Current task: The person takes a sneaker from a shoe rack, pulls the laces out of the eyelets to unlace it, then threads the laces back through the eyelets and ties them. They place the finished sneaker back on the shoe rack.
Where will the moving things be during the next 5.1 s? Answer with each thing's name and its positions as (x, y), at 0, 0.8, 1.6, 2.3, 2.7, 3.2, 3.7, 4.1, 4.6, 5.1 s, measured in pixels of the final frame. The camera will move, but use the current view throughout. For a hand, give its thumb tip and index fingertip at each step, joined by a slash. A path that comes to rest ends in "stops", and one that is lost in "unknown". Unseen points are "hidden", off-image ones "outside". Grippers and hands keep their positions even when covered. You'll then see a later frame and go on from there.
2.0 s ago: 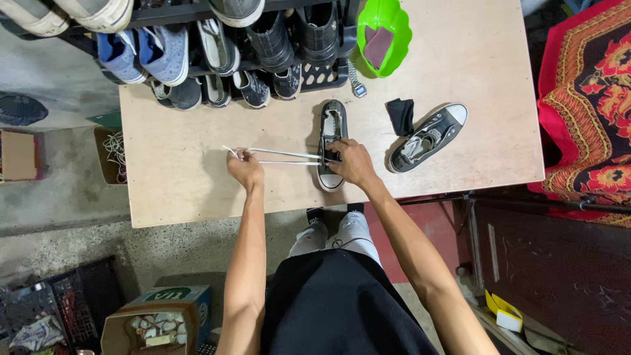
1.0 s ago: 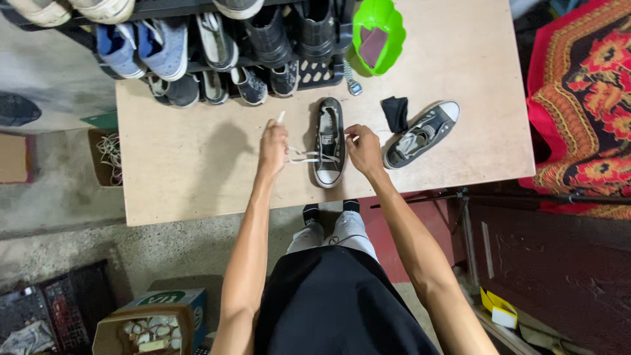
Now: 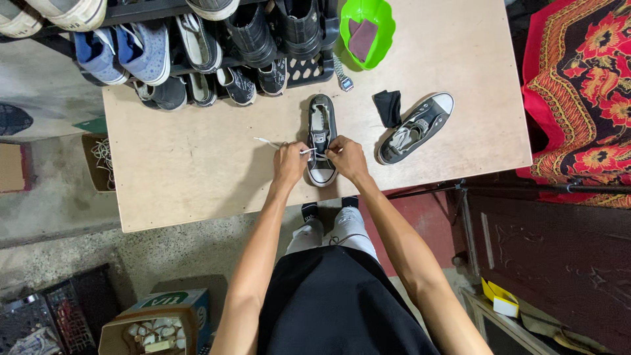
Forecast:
white shoelace: (309, 152) (307, 152) (311, 155) (316, 152) (322, 153) (329, 155) (331, 156) (326, 154) (337, 145) (338, 145)
left hand: (309, 155)/(307, 151) (308, 154)/(302, 148) (299, 149)/(301, 143) (314, 148)/(314, 146) (320, 149)/(319, 149) (328, 152)/(327, 150) (331, 151)/(329, 152) (326, 155)/(328, 149) (340, 151)/(333, 141) (342, 151)/(339, 147)
right hand: (328, 152)/(332, 148) (325, 152)/(336, 151) (332, 147)/(335, 144) (321, 149)/(321, 147) (331, 150)/(342, 152) (339, 150)/(339, 154) (336, 150)/(337, 155) (337, 152)/(337, 154) (357, 146)/(355, 145) (347, 146)/(349, 144)

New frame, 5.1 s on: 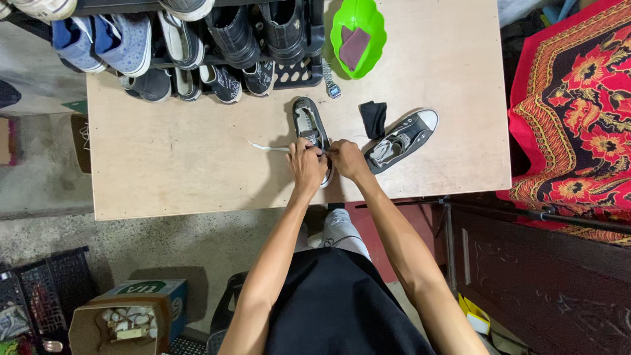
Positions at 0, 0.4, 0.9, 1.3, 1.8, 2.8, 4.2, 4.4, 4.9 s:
white shoelace: (320, 151) (324, 151) (317, 155) (315, 157) (314, 158) (308, 155) (307, 160) (309, 160) (298, 158)
left hand: (324, 158)/(321, 153) (320, 157)/(318, 154) (294, 157)/(294, 143) (290, 160)/(290, 159) (285, 164)/(285, 162) (301, 155)/(301, 149) (292, 158)/(301, 151) (291, 164)/(302, 152) (258, 158)/(262, 152)
right hand: (330, 154)/(332, 151) (344, 148)/(343, 150) (369, 123)/(366, 130) (373, 124)/(371, 130) (376, 126)/(374, 134) (313, 154)/(312, 148) (313, 156)/(311, 152) (316, 159)/(312, 150) (333, 162)/(318, 144)

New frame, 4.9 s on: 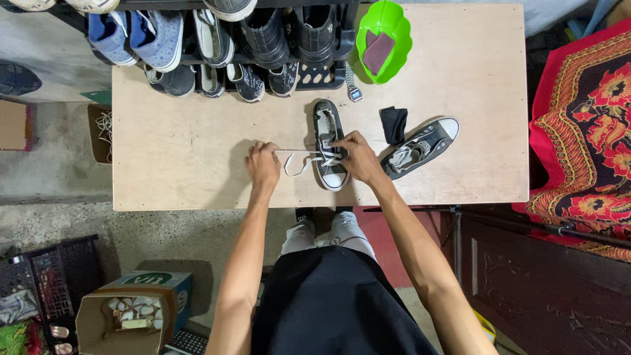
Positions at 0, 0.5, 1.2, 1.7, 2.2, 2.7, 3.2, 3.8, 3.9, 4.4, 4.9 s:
white shoelace: (312, 158) (316, 156) (297, 154) (332, 151) (333, 152) (329, 155) (339, 156) (341, 153) (339, 151) stops
left hand: (273, 156)/(276, 149) (313, 160)/(313, 170) (262, 146)/(270, 141) (325, 142)/(327, 136) (334, 143)/(333, 142) (326, 148)/(323, 147) (333, 148)/(333, 146) (337, 153)/(339, 146) (332, 155)/(336, 144) (313, 155)/(313, 147) (325, 154)/(323, 146)
right hand: (347, 162)/(334, 145) (341, 162)/(333, 148) (341, 161)/(336, 147) (344, 139)/(336, 138) (338, 135)/(338, 129) (336, 152)/(344, 149) (344, 152)/(343, 151) (346, 152)/(346, 151) (354, 151)/(353, 150) (363, 147)/(363, 134) (346, 150)/(347, 145)

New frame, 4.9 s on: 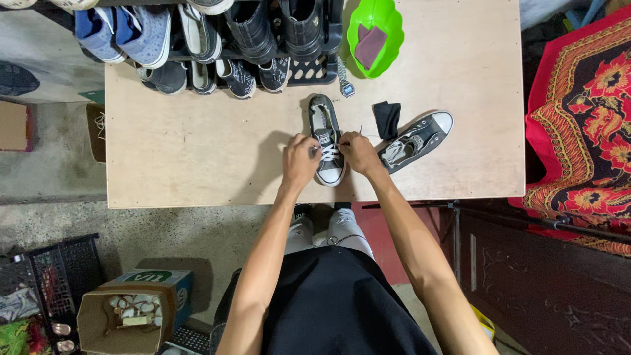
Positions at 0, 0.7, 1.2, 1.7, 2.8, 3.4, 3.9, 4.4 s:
left hand: (319, 152)/(317, 144) (329, 149)/(327, 142) (329, 148)/(332, 142) (330, 147)/(333, 142) (318, 137)/(319, 131) (301, 148)/(302, 147) (292, 148)/(293, 147) (305, 140)/(301, 135)
right hand: (341, 147)/(342, 143) (342, 149)/(342, 144) (343, 147)/(344, 145) (345, 140)/(341, 152) (340, 144)/(340, 148) (348, 144)/(346, 146) (357, 146)/(353, 143) (346, 133)/(340, 128)

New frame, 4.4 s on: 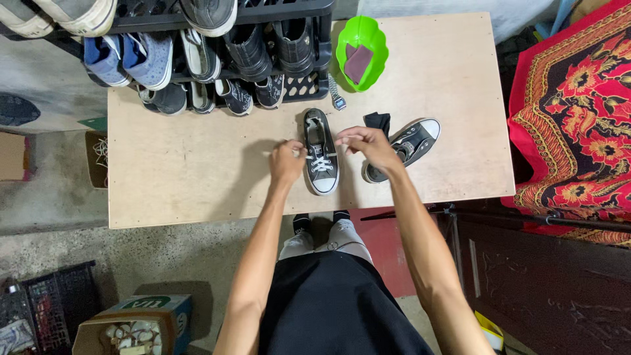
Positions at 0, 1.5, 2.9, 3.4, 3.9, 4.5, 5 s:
white shoelace: (320, 161) (318, 160) (306, 157) (323, 155) (327, 158) (332, 155) (333, 155)
left hand: (305, 150)/(301, 147) (309, 155)/(310, 153) (278, 151)/(280, 154) (320, 143)/(322, 135) (322, 152)/(320, 146) (327, 147)/(326, 139) (328, 155)/(331, 135)
right hand: (345, 140)/(339, 137) (320, 158)/(318, 146) (329, 160)/(326, 151) (338, 148)/(336, 145) (334, 150)/(335, 149) (334, 152)/(333, 156) (337, 151)/(337, 152)

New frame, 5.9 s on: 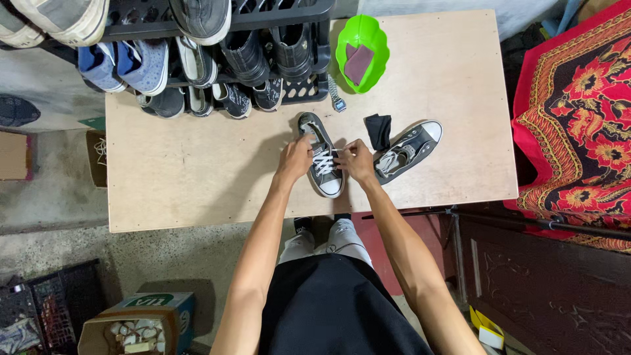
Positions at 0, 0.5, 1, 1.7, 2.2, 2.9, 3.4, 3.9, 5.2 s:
dark gray canvas sneaker with white toe cap: (321, 155) (321, 156) (319, 156) (310, 165) (307, 171) (300, 168) (300, 122) (303, 107) (306, 90)
white shoelace: (323, 161) (330, 159) (331, 158) (308, 164) (308, 164) (308, 164) (308, 164) hidden hidden
left hand: (310, 151)/(313, 140) (330, 158)/(327, 155) (325, 153)/(322, 153) (303, 167)/(308, 147) (294, 191)/(297, 184) (301, 176)/(297, 174) (301, 143)/(288, 123) (301, 134)/(294, 118) (388, 173)/(394, 168)
right hand: (346, 149)/(346, 150) (338, 156)/(336, 153) (346, 154)/(343, 155) (325, 191)/(328, 159) (340, 168)/(350, 149) (311, 189)/(319, 184) (324, 135)/(318, 135) (321, 105)/(313, 101) (420, 169)/(421, 155)

